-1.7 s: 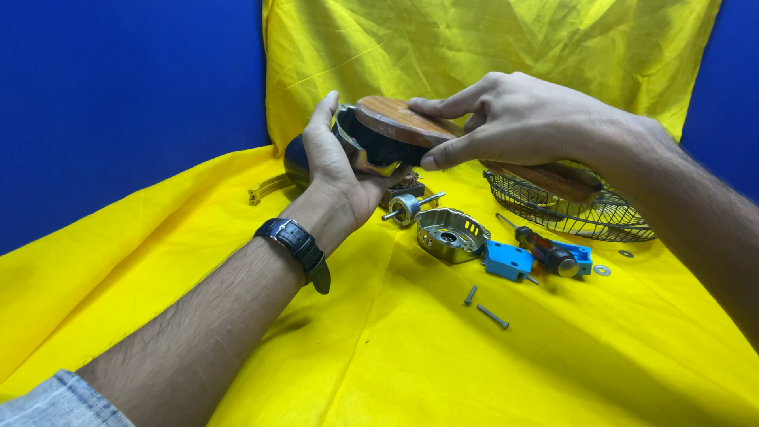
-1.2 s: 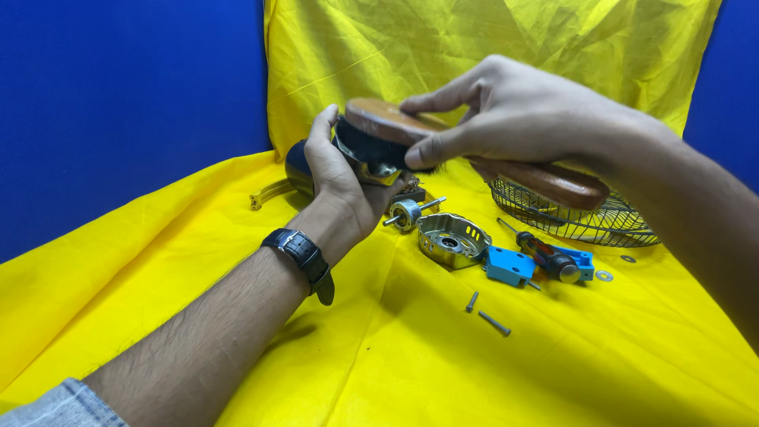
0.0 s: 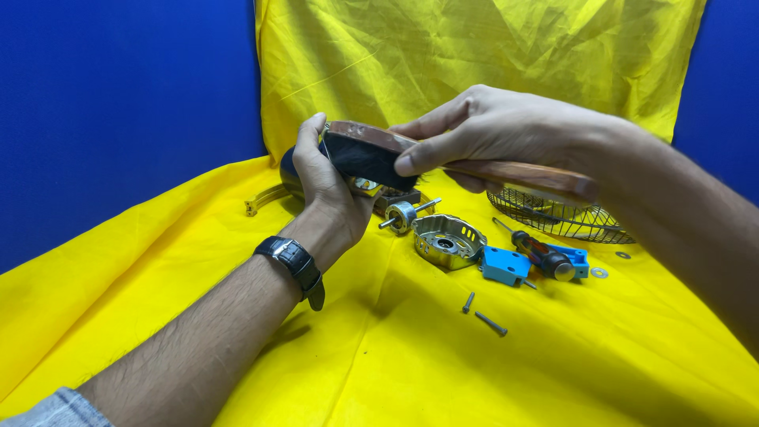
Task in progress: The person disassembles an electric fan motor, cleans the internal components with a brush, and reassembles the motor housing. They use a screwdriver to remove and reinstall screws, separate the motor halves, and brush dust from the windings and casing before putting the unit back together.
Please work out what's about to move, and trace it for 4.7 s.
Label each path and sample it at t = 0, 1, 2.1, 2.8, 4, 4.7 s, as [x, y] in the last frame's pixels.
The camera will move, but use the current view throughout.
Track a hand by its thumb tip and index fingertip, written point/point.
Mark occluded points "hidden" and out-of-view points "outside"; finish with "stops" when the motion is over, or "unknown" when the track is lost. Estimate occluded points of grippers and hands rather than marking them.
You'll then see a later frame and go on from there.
wooden brush with black bristles: [445, 164] [447, 174] [456, 175] [448, 188] [447, 168] [466, 168]
metal motor housing half: [353, 172] [355, 159] [361, 156] [365, 160] [343, 153] [353, 152]
left hand: [316, 117]/[365, 129] [327, 122]/[378, 130] [325, 114]/[374, 125] [332, 112]/[368, 129] [315, 111]/[367, 121] [323, 113]/[371, 130]
right hand: [406, 165]/[395, 155] [421, 193]/[403, 149] [433, 196]/[423, 147] [414, 193]/[425, 178] [420, 201]/[396, 145] [439, 192]/[419, 148]

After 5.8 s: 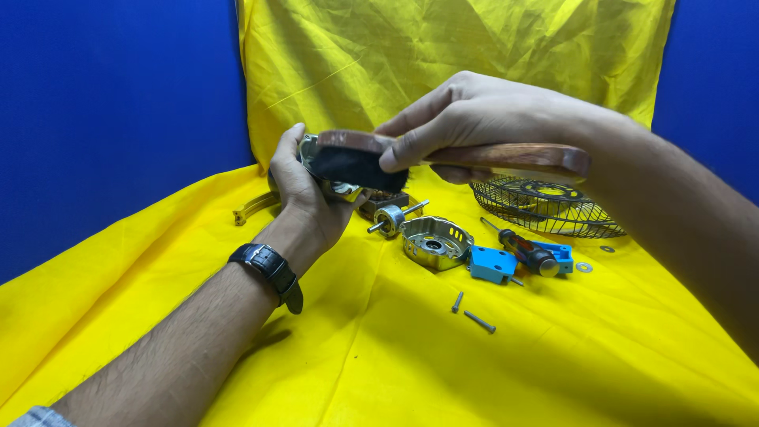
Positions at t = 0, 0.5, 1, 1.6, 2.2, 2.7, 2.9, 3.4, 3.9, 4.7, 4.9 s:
wooden brush with black bristles: [429, 158] [460, 106] [465, 111] [477, 145] [496, 134] [452, 153] [440, 148] [446, 156] [417, 160] [462, 109] [417, 165]
metal motor housing half: [330, 172] [337, 170] [271, 160] [270, 223] stops
metal motor housing half: [436, 243] [436, 243] [436, 243] [436, 243] [423, 215] [389, 171] [370, 152] [346, 161] [350, 174] [336, 151] [347, 151]
left hand: [296, 126]/[343, 135] [301, 124]/[342, 134] [241, 115]/[257, 135] [276, 162]/[278, 170] [398, 195]/[382, 210] [355, 131]/[377, 151] [325, 115]/[367, 133] [307, 123]/[376, 134] [315, 135]/[365, 133] [301, 125]/[333, 111] [320, 128]/[346, 122]
right hand: [380, 168]/[368, 149] [424, 87]/[402, 99] [431, 98]/[415, 107] [448, 143]/[463, 164] [464, 129]/[479, 149] [425, 160]/[421, 131] [408, 152]/[400, 128] [435, 183]/[394, 138] [406, 186]/[371, 127] [420, 103]/[426, 145] [384, 148]/[396, 167]

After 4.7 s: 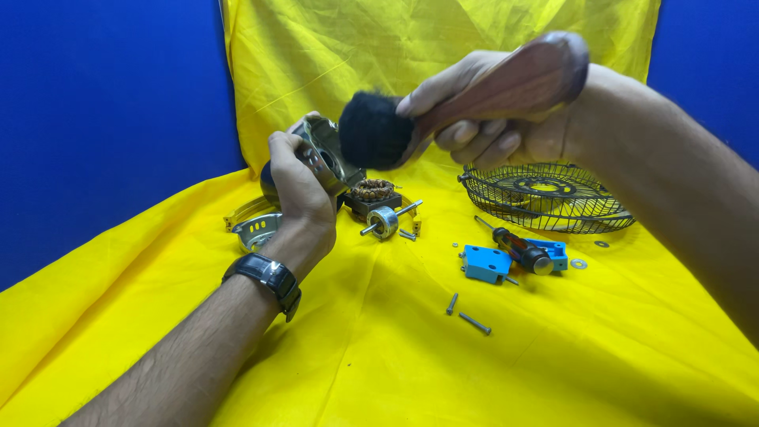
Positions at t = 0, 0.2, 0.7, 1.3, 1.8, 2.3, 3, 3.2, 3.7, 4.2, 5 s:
wooden brush with black bristles: [451, 111] [407, 168] [455, 132] [431, 152] [391, 185] [395, 177] [398, 173] [397, 178] [411, 178] [425, 167] [464, 151]
metal motor housing half: [325, 157] [336, 156] [317, 163] [317, 166] [302, 171] [333, 183] [331, 182] [346, 181] [338, 171] [356, 158] [335, 187]
left hand: [290, 130]/[322, 115] [310, 132]/[336, 126] [272, 122]/[318, 129] [282, 131]/[316, 132] [280, 123]/[321, 131] [302, 125]/[348, 118] [293, 138]/[338, 141] [310, 130]/[361, 135] [301, 132]/[351, 141] [317, 123]/[354, 131] [334, 135]/[347, 165]
right hand: [408, 106]/[416, 148] [374, 152]/[386, 170] [408, 139]/[410, 152] [393, 161]/[385, 152] [379, 202]/[352, 156] [384, 205]/[377, 124] [398, 210]/[366, 158] [352, 194]/[372, 138] [396, 226]/[358, 147] [417, 215]/[372, 134] [465, 191]/[418, 128]

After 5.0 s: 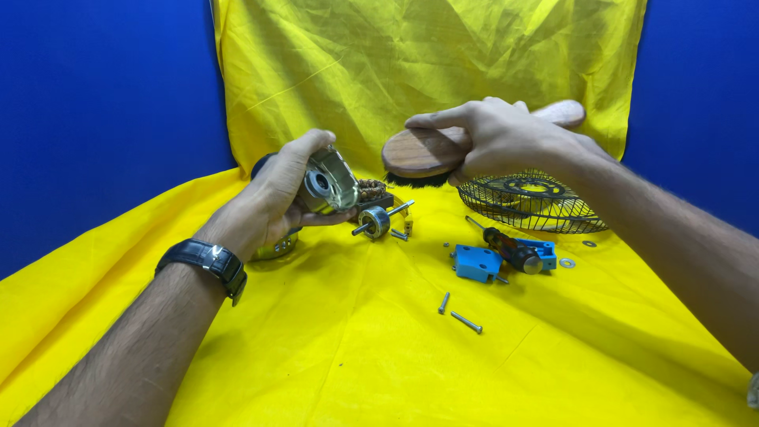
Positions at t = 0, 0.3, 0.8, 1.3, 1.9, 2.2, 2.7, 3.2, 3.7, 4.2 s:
wooden brush with black bristles: [457, 147] [471, 148] [459, 213] [463, 217] [460, 221] [459, 220] [474, 204] [461, 163] [429, 152] [427, 157]
metal motor housing half: [326, 181] [301, 193] [264, 216] [259, 223] stops
stator with copper windings: [371, 196] [371, 196] [371, 196] [371, 196] [370, 191] [383, 136] [395, 244] [395, 250] [369, 198] [368, 204]
left hand: [327, 131]/[340, 162] [293, 148]/[280, 174] [255, 189]/[230, 192] [345, 163]/[340, 166] [362, 182]/[355, 186] [381, 129]/[371, 127] [393, 246]/[391, 234] [418, 260]/[359, 252] [393, 230]/[350, 192] [374, 223]/[342, 170]
right hand: [457, 186]/[411, 124] [463, 187]/[433, 118] [461, 245]/[402, 197] [459, 253]/[429, 210] [455, 255]/[421, 212] [454, 256]/[424, 212] [464, 237]/[442, 197] [433, 177]/[435, 153] [402, 162]/[394, 127] [395, 159]/[391, 127]

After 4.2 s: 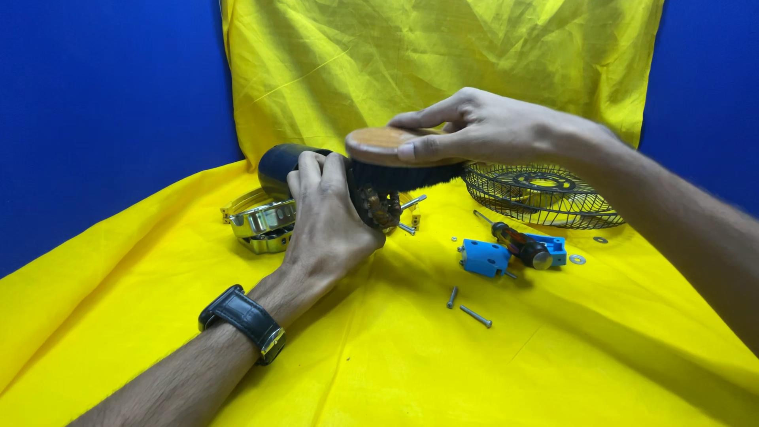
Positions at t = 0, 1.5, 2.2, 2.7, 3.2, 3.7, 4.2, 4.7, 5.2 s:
wooden brush with black bristles: [433, 152] [473, 157] [455, 145] [435, 138] [416, 150] [435, 152] [452, 179] [464, 171] [464, 178]
stator with copper windings: [374, 199] [374, 183] [358, 185] [362, 205] [369, 206] [374, 203] [379, 196] [371, 184] [354, 181]
left hand: [378, 219]/[346, 165] [401, 201]/[366, 187] [383, 193]/[376, 202] [384, 229]/[355, 220] [386, 235]/[341, 209] [389, 233]/[345, 193] [389, 219]/[355, 171] [396, 209]/[342, 188] [379, 193]/[349, 205]
right hand: [400, 154]/[396, 121] [442, 135]/[471, 173] [440, 142]/[420, 123] [401, 164]/[409, 108] [390, 170]/[399, 125] [395, 162]/[415, 133] [413, 169]/[423, 167] [419, 151]/[420, 175] [417, 163]/[459, 197]

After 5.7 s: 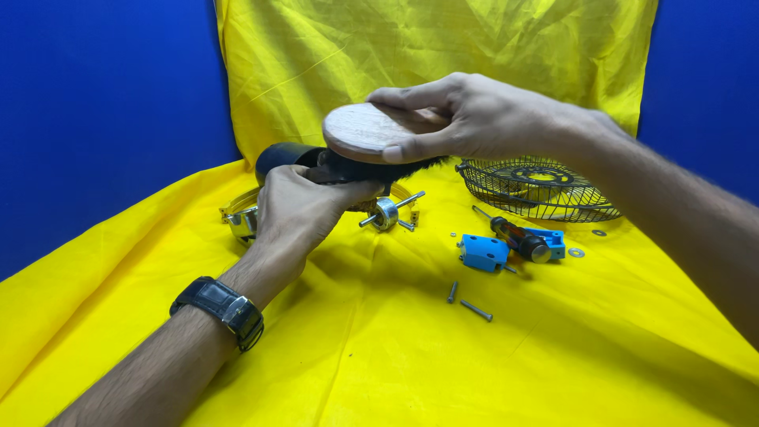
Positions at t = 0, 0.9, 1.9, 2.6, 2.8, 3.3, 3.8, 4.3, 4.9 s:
wooden brush with black bristles: [421, 135] [448, 102] [431, 150] [436, 152] [454, 134] [455, 148] [467, 154] [464, 154] [473, 148]
stator with copper windings: [346, 178] [356, 178] [372, 193] [383, 192] [375, 189] [364, 169] [353, 162] [349, 166] [373, 195]
left hand: [376, 188]/[350, 189] [381, 188]/[369, 186] [380, 229]/[350, 180] [384, 228]/[367, 164] [389, 219]/[365, 155] [392, 202]/[353, 142] [384, 182]/[342, 166] [384, 185]/[336, 172] [388, 235]/[361, 165]
right hand: [392, 159]/[375, 99] [436, 129]/[419, 72] [391, 145]/[419, 131] [382, 142]/[386, 142] [408, 114]/[411, 133] [417, 123]/[441, 167] [427, 128]/[467, 169] [419, 131]/[464, 175] [424, 130]/[471, 163]

